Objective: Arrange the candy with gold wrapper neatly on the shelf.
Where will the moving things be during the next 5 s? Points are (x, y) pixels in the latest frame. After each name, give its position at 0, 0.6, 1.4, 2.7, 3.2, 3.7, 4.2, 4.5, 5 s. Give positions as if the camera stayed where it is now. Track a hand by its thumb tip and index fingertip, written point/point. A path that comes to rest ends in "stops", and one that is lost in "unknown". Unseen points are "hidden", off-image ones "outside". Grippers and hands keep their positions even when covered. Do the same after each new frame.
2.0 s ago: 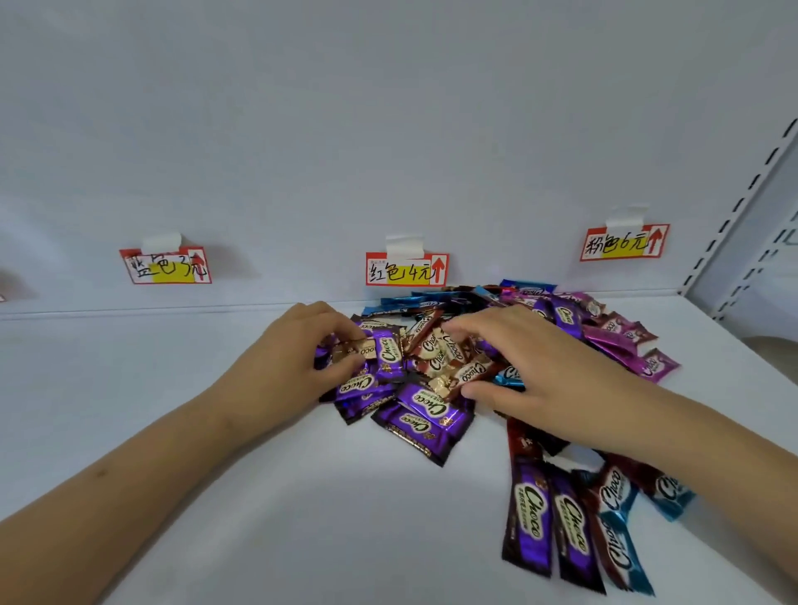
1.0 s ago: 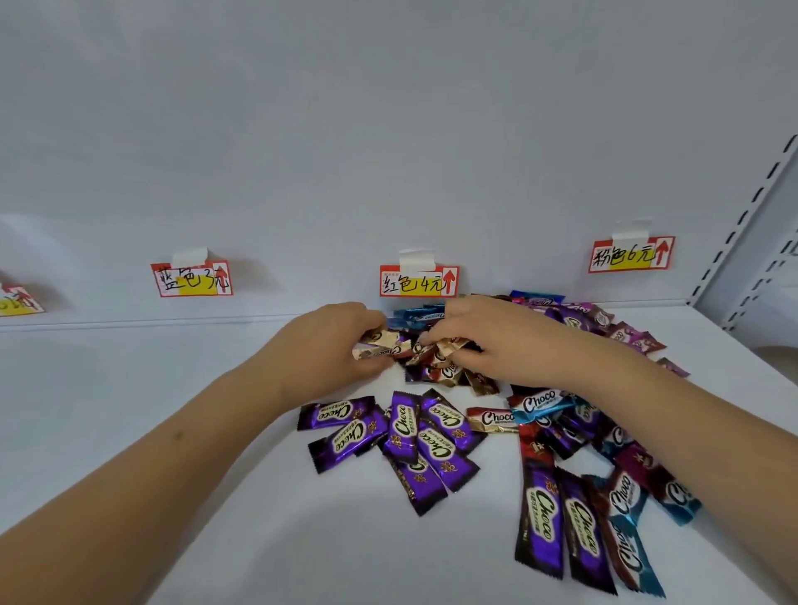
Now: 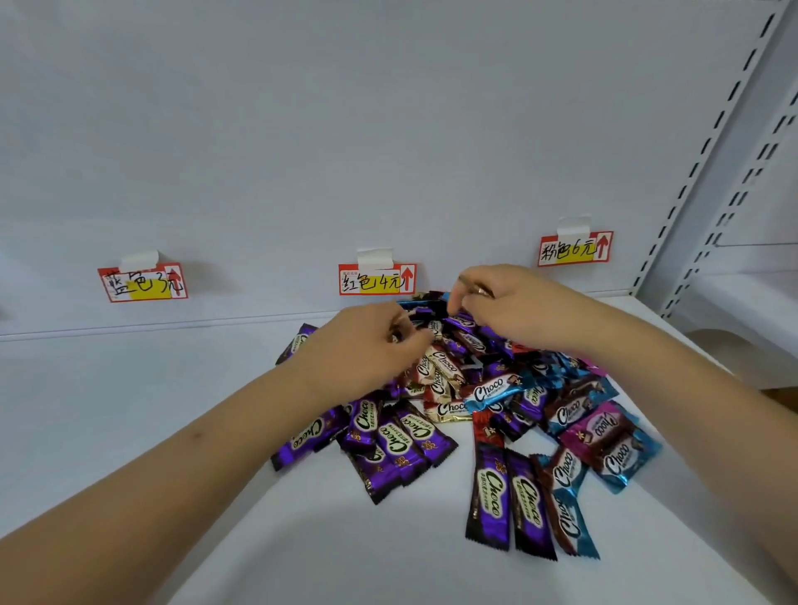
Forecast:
bunch of gold-wrapped candies: (399, 331) (381, 340) (369, 320) hidden (387, 359) (374, 326) (336, 314) (272, 324) (187, 405)
bunch of gold-wrapped candies: (480, 291) (457, 351) (484, 281) (511, 277) (461, 359) (447, 368) (473, 305) (425, 316) hidden
left hand: (433, 329)/(412, 340) (407, 343)/(392, 361) (404, 321)/(376, 340) (380, 278)/(370, 327) (424, 379)/(391, 368) (396, 333)/(390, 336) (357, 291)/(385, 296) (294, 305)/(317, 291) (212, 382)/(212, 325)
right hand: (463, 295)/(450, 313) (430, 381)/(442, 363) (449, 285)/(451, 290) (490, 238)/(488, 272) (431, 410)/(431, 377) (428, 424)/(441, 393) (447, 285)/(429, 286) (393, 279)/(381, 302) (243, 293)/(254, 315)

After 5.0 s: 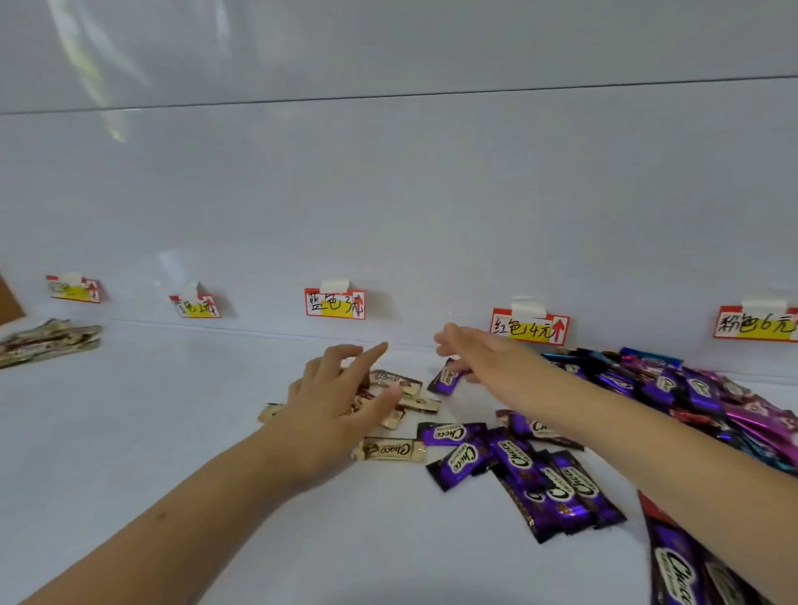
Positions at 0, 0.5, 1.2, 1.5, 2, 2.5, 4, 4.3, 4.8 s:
bunch of gold-wrapped candies: (368, 405) (357, 397) (52, 396) (38, 373) (48, 357) (61, 322) hidden hidden hidden
pile of gold-wrapped candies: (47, 342) (47, 342) (47, 342) (47, 342) (46, 338) (87, 319) hidden hidden hidden
small bunch of gold-wrapped candies: hidden hidden hidden hidden hidden hidden (533, 418) (530, 397) (494, 366)
small bunch of gold-wrapped candies: hidden hidden hidden hidden hidden hidden (603, 405) (599, 395) (576, 347)
left hand: (397, 389)/(390, 342) (399, 406)/(413, 368) (118, 381)/(115, 356) (111, 351)/(61, 324) (116, 353)/(14, 334) (112, 321)/(51, 325) (542, 433)/(542, 414) (536, 402)/(534, 405) (499, 370)/(508, 365)
right hand: (436, 318)/(422, 340) (466, 409)/(440, 380) (165, 434)/(185, 384) (148, 418)/(166, 375) (149, 414)/(166, 374) (143, 407)/(165, 369) (585, 419)/(579, 382) (581, 400)/(591, 393) (600, 349)/(590, 358)

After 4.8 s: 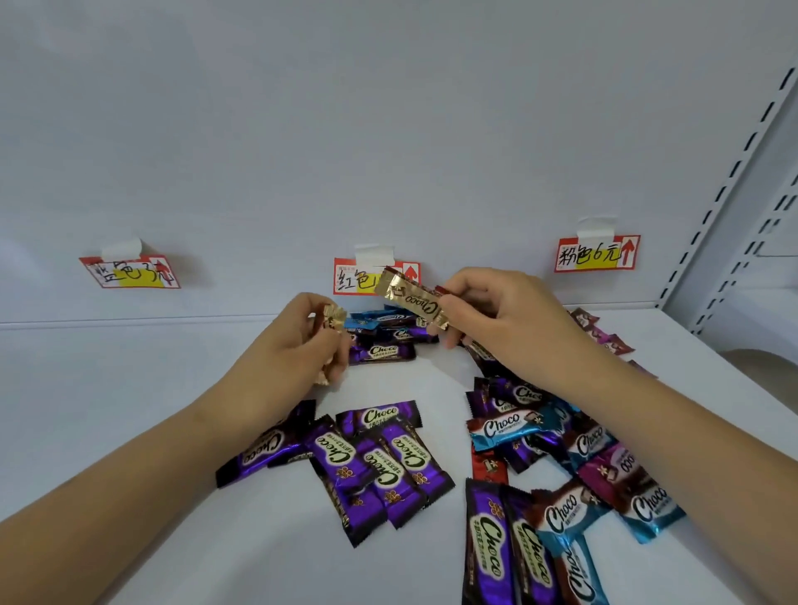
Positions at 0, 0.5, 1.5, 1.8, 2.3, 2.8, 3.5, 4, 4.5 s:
small bunch of gold-wrapped candies: (330, 332) (334, 303) (326, 325) (322, 324) (335, 342) (366, 336) (403, 328) (384, 292) (426, 337)
small bunch of gold-wrapped candies: (415, 299) (491, 274) (443, 334) (510, 296) (448, 359) (548, 254) (508, 321) (512, 275) hidden
pile of mixed purple, blue and pink candies: (486, 418) (486, 418) (486, 418) (486, 418) (486, 418) (486, 418) (497, 404) (478, 403) (486, 406)
left hand: (338, 335)/(345, 329) (332, 283)/(359, 290) (364, 315)/(373, 357) (350, 316)/(377, 338) (368, 342)/(386, 350) (408, 308)/(446, 271) (437, 342)/(432, 340) (406, 267)/(408, 296) (475, 351)/(482, 331)
right hand: (439, 299)/(431, 310) (440, 270)/(462, 287) (443, 339)/(450, 353) (478, 299)/(482, 328) (424, 376)/(416, 363) (525, 234)/(520, 255) (480, 335)/(471, 324) (477, 281)/(479, 296) (524, 335)/(512, 323)

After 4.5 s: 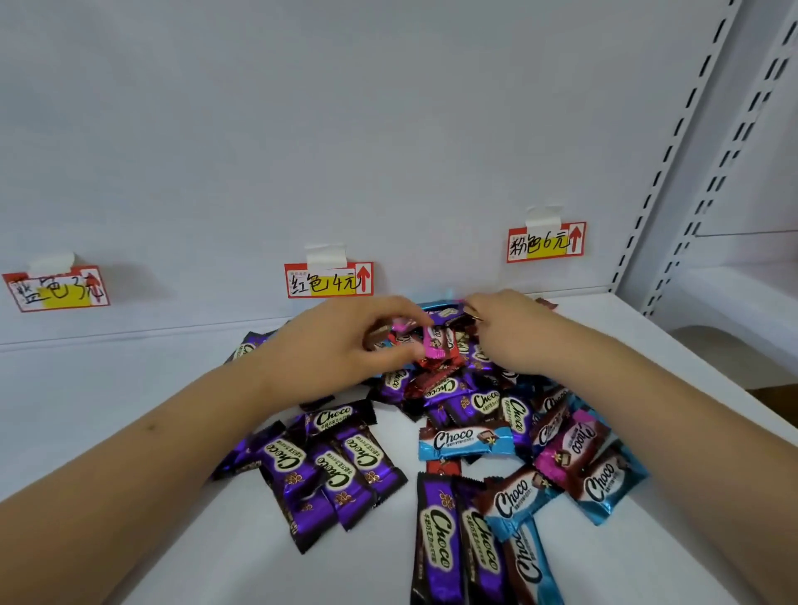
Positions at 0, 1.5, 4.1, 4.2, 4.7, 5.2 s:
small bunch of gold-wrapped candies: hidden (477, 293) hidden (522, 351) (499, 342) (452, 368)
pile of mixed purple, blue and pink candies: (443, 399) (446, 398) (426, 392) (426, 396) (418, 397) (420, 412)
left hand: (427, 345)/(435, 325) (369, 345)/(405, 348) unknown
right hand: (482, 327)/(471, 316) (444, 299)/(440, 300) (509, 388)/(462, 407) (495, 358)/(440, 356) (471, 339)/(432, 342) (432, 371)/(422, 365)

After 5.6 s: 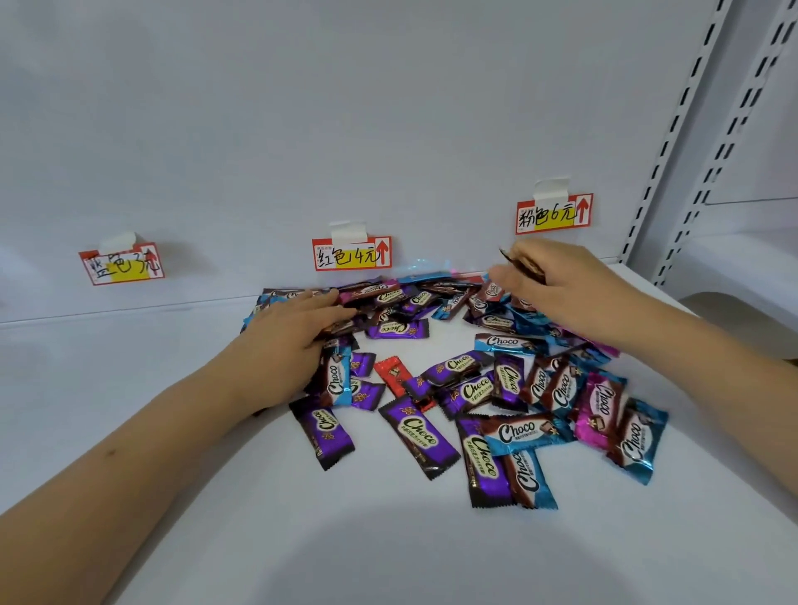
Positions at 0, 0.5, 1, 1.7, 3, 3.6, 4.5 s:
small bunch of gold-wrapped candies: hidden hidden hidden hidden (257, 369) (321, 302) (279, 336)
small bunch of gold-wrapped candies: (525, 266) (555, 270) (581, 273) (545, 326) (640, 393) (444, 282) (477, 320)
pile of mixed purple, blue and pink candies: (436, 355) (445, 352) (447, 351) (450, 352) (405, 362) (365, 333) (362, 347)
left hand: (319, 329)/(360, 294) (364, 322)/(408, 308) (461, 333)/(536, 304) (333, 328)/(396, 319) (306, 400)/(331, 348) (357, 292)/(365, 313) (328, 376)/(335, 314)
right hand: (485, 268)/(523, 289) (493, 306)/(474, 305) (544, 291)/(546, 285) (524, 364)/(475, 334) (632, 498)/(540, 363) (411, 289)/(427, 284) (438, 365)/(417, 311)

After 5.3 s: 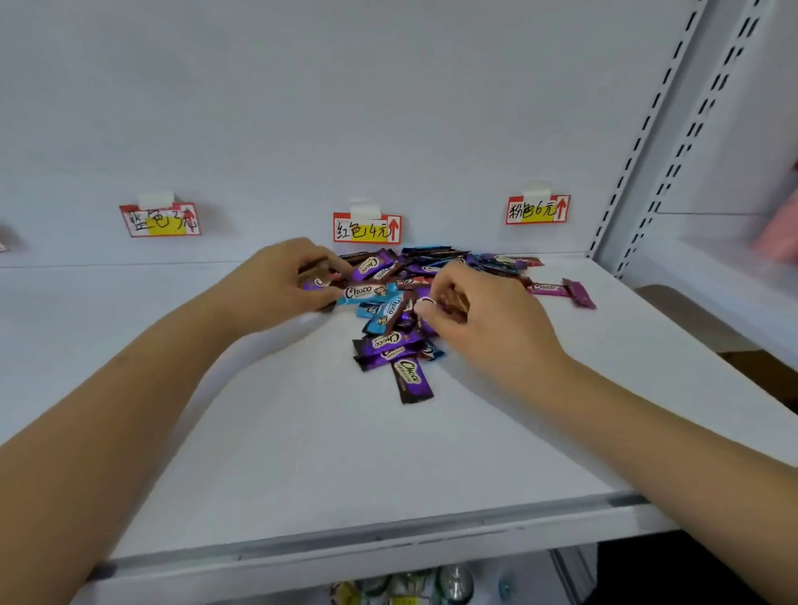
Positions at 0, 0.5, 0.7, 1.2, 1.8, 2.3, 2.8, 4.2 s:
small bunch of gold-wrapped candies: (318, 276) (289, 286) (286, 277) hidden hidden (224, 294) (73, 401) outside
small bunch of gold-wrapped candies: (453, 302) (424, 287) (392, 262) (424, 266) (422, 276) (316, 316) (167, 371) hidden
pile of mixed purple, blue and pink candies: (411, 293) (389, 287) (400, 292) (401, 296) (407, 302) (405, 304) (405, 304) hidden
left hand: (343, 292)/(353, 271) (272, 292)/(322, 286) (279, 285)/(330, 290) (280, 297)/(344, 280) (267, 271)/(326, 272) (250, 304)/(250, 270) (106, 373)/(62, 318) outside
right hand: (415, 303)/(430, 296) (403, 290)/(390, 283) (405, 268)/(372, 254) (432, 274)/(381, 281) (424, 287)/(371, 290) (291, 209)/(302, 249) (184, 276)/(188, 280) outside

